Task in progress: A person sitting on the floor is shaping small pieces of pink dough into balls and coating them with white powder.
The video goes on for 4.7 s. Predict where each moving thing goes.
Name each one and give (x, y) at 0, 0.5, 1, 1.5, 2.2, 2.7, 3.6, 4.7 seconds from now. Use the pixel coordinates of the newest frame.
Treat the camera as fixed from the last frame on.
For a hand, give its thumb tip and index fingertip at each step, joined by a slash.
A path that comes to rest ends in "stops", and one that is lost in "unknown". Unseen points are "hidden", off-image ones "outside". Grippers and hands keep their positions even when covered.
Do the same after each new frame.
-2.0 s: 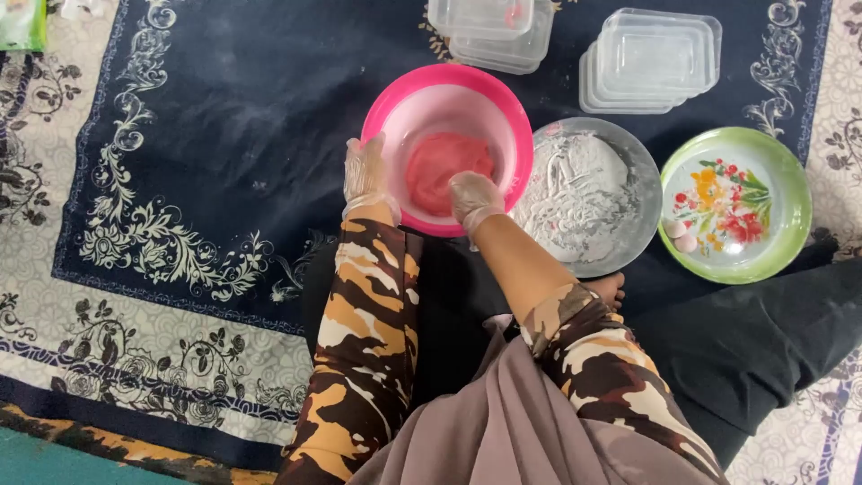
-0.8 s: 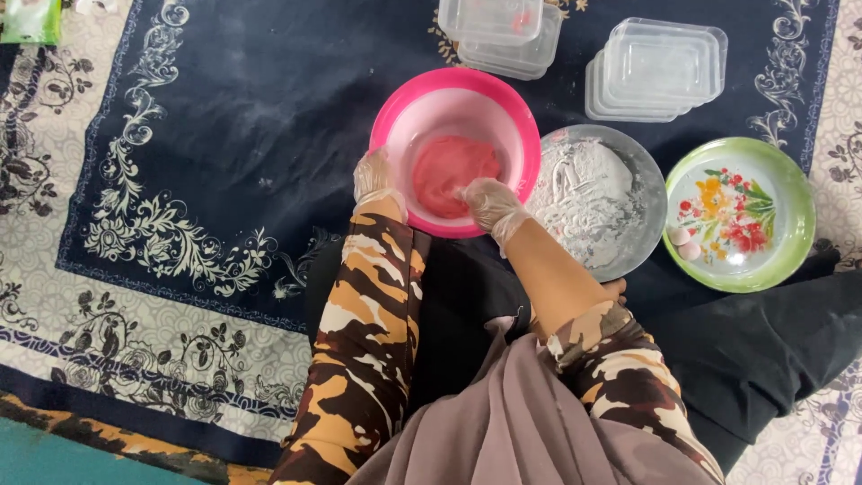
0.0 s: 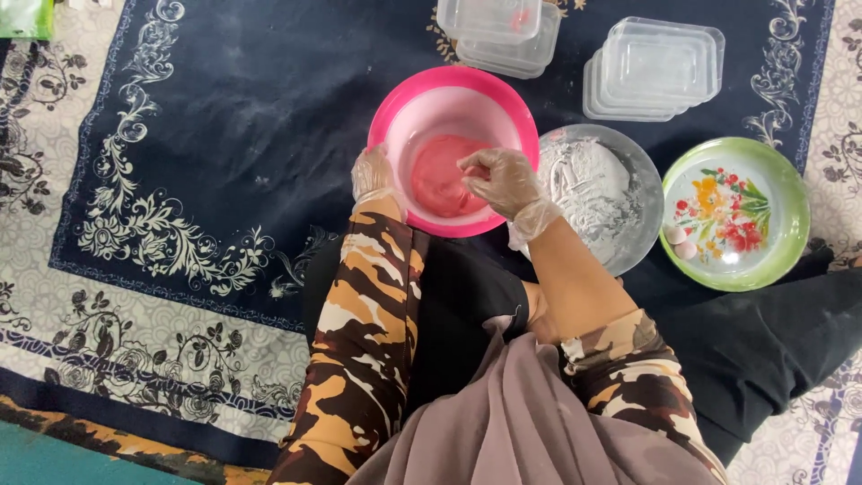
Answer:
small piece of pink dough: (467, 167) (469, 198) (474, 179) (463, 167) (464, 172) (462, 172) (465, 169) (456, 146)
left hand: (389, 140)/(386, 145) (391, 142)/(387, 145) (400, 137)/(380, 117) (470, 181)/(469, 169) (465, 174)/(466, 159) (464, 168)/(461, 153) (469, 175)/(465, 156) (470, 152)/(462, 134)
right hand: (465, 187)/(460, 171) (464, 206)/(467, 200) (472, 195)/(466, 174) (465, 187)/(466, 151) (465, 186)/(464, 180) (463, 192)/(466, 181) (466, 189)/(470, 184) (476, 176)/(487, 140)

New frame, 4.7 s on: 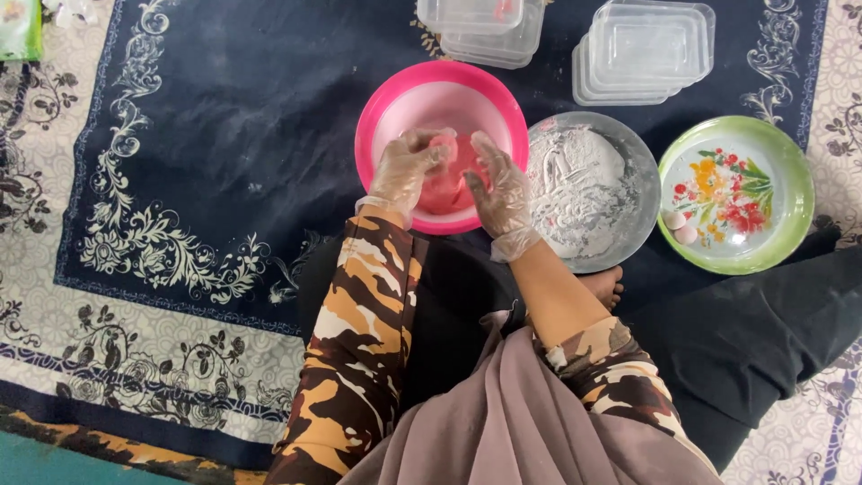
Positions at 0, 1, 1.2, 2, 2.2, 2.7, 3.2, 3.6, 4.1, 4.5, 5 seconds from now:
small piece of pink dough: (440, 145) (591, 260) (592, 278) (596, 277) (594, 269) (406, 169) (406, 149) (410, 150) (422, 143) (442, 161) (428, 147)
left hand: (454, 151)/(446, 132) (592, 270)/(587, 248) (605, 290)/(594, 261) (599, 280)/(596, 262) (583, 265)/(588, 255) (402, 154)/(394, 158) (398, 140)/(404, 132) (401, 142)/(411, 133) (403, 145)/(416, 135) (456, 165)/(451, 152) (417, 142)/(424, 136)
right hand: (462, 175)/(470, 137) (583, 277)/(595, 245) (587, 296)/(598, 258) (596, 291)/(599, 262) (601, 277)/(599, 254) (502, 212)/(492, 204) (451, 187)/(449, 171) (451, 194)/(447, 189) (467, 159)/(461, 149) (456, 169)/(451, 183) (448, 190)/(455, 189)

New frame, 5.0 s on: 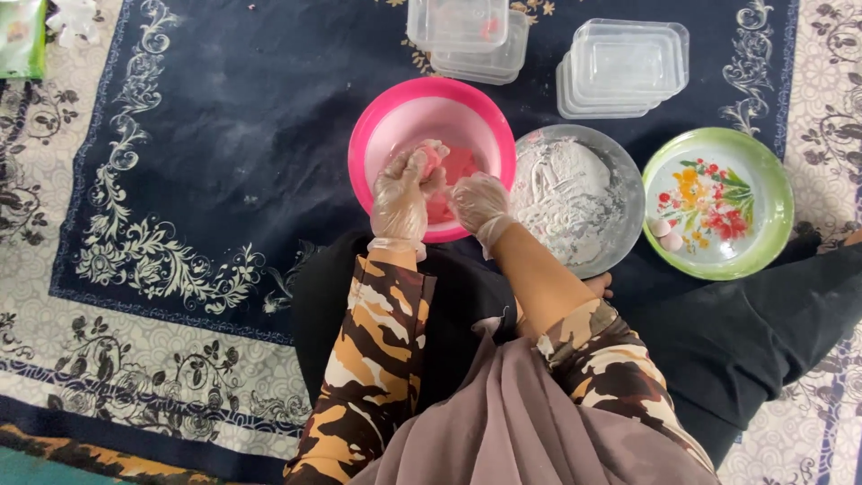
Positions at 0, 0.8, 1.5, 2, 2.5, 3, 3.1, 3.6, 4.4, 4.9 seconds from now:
small piece of pink dough: (430, 158) (445, 166) (513, 209) (601, 303) (593, 288) (596, 297) (596, 300) (610, 285) (587, 281) (591, 282)
left hand: (420, 152)/(427, 147) (441, 156)/(442, 152) (528, 214)/(517, 192) (604, 294)/(593, 279) (600, 294)/(586, 270) (603, 304)/(589, 284) (601, 308)/(589, 288) (598, 279)/(588, 268) (607, 288)/(592, 275) (585, 273)/(577, 275)
right hand: (450, 198)/(456, 197) (460, 174)/(457, 166) (516, 226)/(523, 198) (600, 305)/(601, 288) (597, 301)/(605, 279) (592, 303)/(599, 275) (593, 305)/(599, 272) (592, 296)/(604, 272) (581, 295)/(592, 273) (612, 279)/(605, 275)

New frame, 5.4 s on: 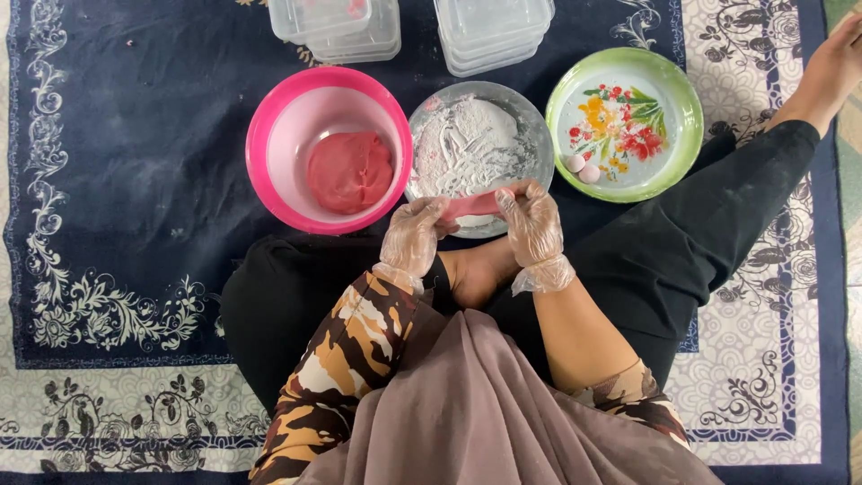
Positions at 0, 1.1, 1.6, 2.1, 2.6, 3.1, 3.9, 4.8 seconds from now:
small piece of pink dough: (471, 205) (468, 214) (467, 215) (476, 220) (463, 220) (475, 211) (452, 209) (465, 215)
left hand: (442, 200)/(448, 206) (470, 222)/(463, 206) (466, 217)/(457, 204) (481, 231)/(470, 220) (470, 226)/(458, 219) (462, 214)/(460, 218) (466, 213)/(462, 210) (454, 215)/(456, 212)
right hand: (502, 191)/(505, 195) (477, 220)/(484, 210) (466, 231)/(476, 199) (461, 235)/(469, 211) (457, 229)/(460, 213) (481, 202)/(481, 218) (460, 237)/(459, 198) (480, 214)/(481, 206)

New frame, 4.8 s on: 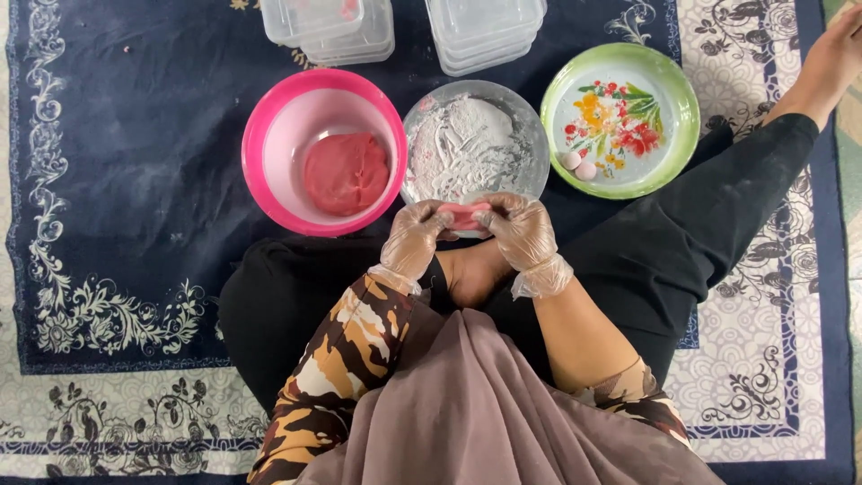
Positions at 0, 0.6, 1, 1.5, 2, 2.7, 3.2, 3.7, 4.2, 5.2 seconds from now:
small piece of pink dough: (463, 214) (475, 200) (460, 207) (471, 210) (471, 213) (475, 199) (458, 202) (467, 206) (460, 206) (462, 221)
left hand: (452, 214)/(455, 211) (439, 200)/(450, 207) (466, 215)/(464, 211) (468, 215)/(457, 187) (464, 214)/(463, 210) (440, 198)/(445, 210) (466, 213)/(461, 205) (459, 213)/(454, 208) (467, 212)/(463, 201) (462, 228)/(457, 214)
right hand: (479, 213)/(480, 204) (512, 181)/(512, 185) (458, 230)/(460, 203) (476, 205)/(482, 190) (472, 211)/(475, 200) (519, 182)/(521, 186) (475, 211)/(469, 196) (479, 203)/(486, 191) (455, 228)/(467, 207) (462, 228)/(465, 217)

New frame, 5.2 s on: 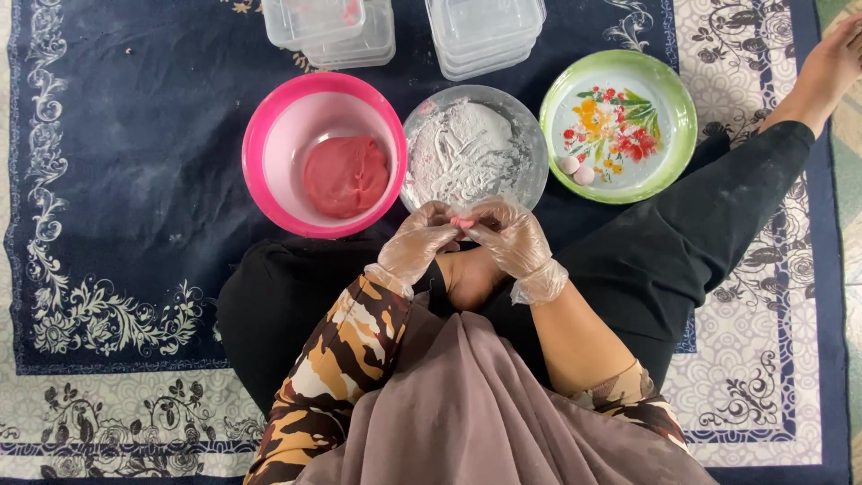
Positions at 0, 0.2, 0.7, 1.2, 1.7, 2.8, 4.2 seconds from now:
small piece of pink dough: (462, 222) (464, 220) (461, 218) (463, 212) (471, 202) (478, 206) (469, 206)
left hand: (462, 229)/(457, 215) (455, 215)/(452, 208) (471, 216)/(465, 208) (461, 215)/(454, 212) (436, 200)/(439, 203) (456, 204)/(464, 211) (436, 200)/(443, 204)
right hand: (462, 229)/(465, 218) (468, 227)/(461, 219) (449, 230)/(458, 200) (473, 215)/(474, 205) (505, 193)/(502, 182) (474, 216)/(476, 201) (498, 198)/(498, 188)

